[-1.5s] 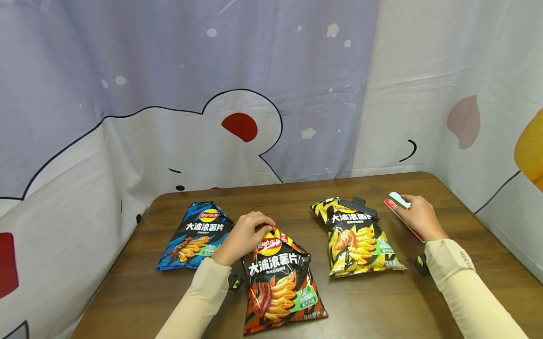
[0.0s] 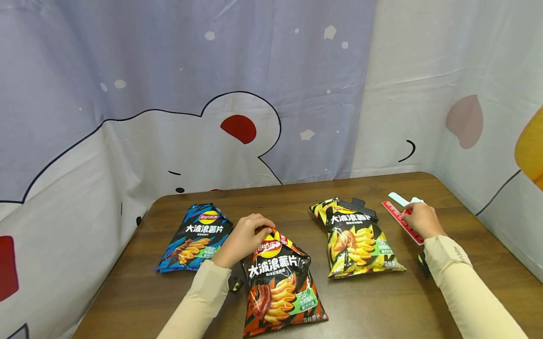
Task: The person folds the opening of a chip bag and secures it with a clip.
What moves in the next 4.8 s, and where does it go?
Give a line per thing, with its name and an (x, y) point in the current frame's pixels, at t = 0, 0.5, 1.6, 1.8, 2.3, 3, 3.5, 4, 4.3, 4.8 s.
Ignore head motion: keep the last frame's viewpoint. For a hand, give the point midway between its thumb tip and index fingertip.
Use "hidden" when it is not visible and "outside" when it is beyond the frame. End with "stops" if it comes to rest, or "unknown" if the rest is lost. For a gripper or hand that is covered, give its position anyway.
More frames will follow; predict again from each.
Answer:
red bag clip: (404, 221) (404, 222) (404, 223) (404, 223) (403, 225) (401, 227) (399, 223) (395, 219) (390, 214) (380, 209)
right hand: (400, 213) (401, 212) (400, 215) (399, 215) (399, 215) (401, 219) (401, 214) (394, 207) (388, 202) (378, 196)

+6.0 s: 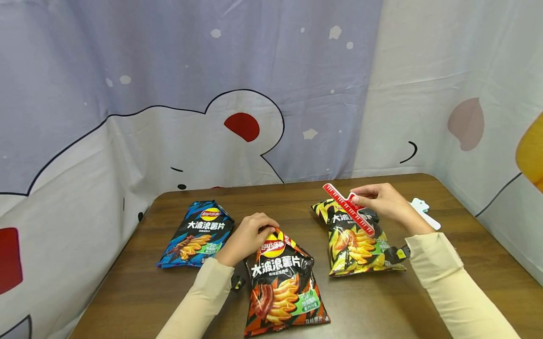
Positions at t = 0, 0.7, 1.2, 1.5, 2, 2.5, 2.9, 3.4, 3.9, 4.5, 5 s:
red bag clip: (349, 209) (335, 215) (327, 220) (323, 223) (318, 227) (313, 232) (311, 235) (308, 237) (306, 240) stops
right hand: (349, 196) (336, 202) (326, 207) (323, 210) (318, 214) (313, 218) (311, 222) (307, 225) stops

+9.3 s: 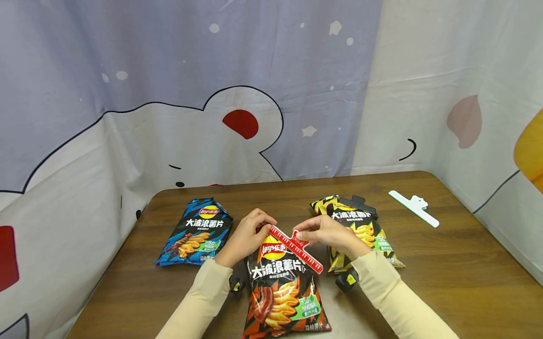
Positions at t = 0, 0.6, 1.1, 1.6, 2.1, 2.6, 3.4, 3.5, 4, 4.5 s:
red bag clip: (296, 248) (296, 248) (298, 243) (301, 238) (304, 230) (305, 226) (305, 219) (304, 217) stops
red chip bag: (281, 284) (281, 284) (285, 280) (288, 272) (291, 263) (292, 255) (292, 247) (291, 245) (291, 241) (290, 239)
left hand: (275, 223) (273, 223) (274, 220) (273, 219) (270, 217) (267, 214) (263, 212) stops
right hand: (295, 232) (295, 232) (297, 228) (299, 224) (302, 216) (304, 211) (303, 204) stops

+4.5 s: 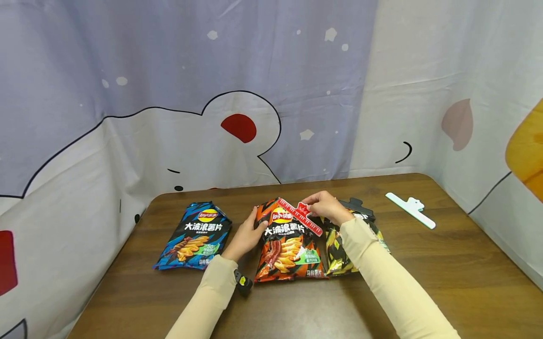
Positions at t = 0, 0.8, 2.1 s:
left hand: (262, 212) (261, 217) (245, 212)
right hand: (304, 206) (303, 205) (294, 190)

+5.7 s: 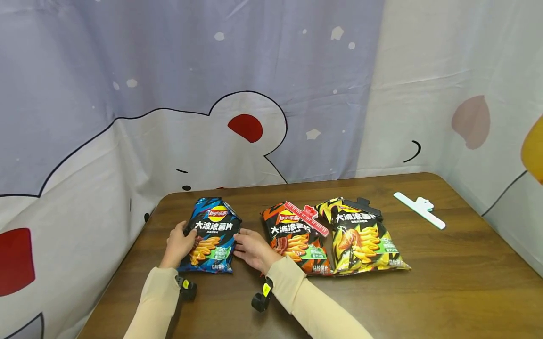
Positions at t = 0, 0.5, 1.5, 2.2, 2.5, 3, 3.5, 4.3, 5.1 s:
blue chip bag: (211, 236) (214, 238) (215, 239) (218, 240) (220, 244) (221, 251) (224, 261) (234, 271) (248, 277)
left hand: (190, 225) (192, 221) (197, 210) (208, 200) (211, 199) (218, 201) (226, 206) (236, 214) (247, 217)
right hand: (237, 232) (234, 229) (240, 220) (243, 220) (245, 224) (246, 228) (251, 233) (263, 237) (276, 238)

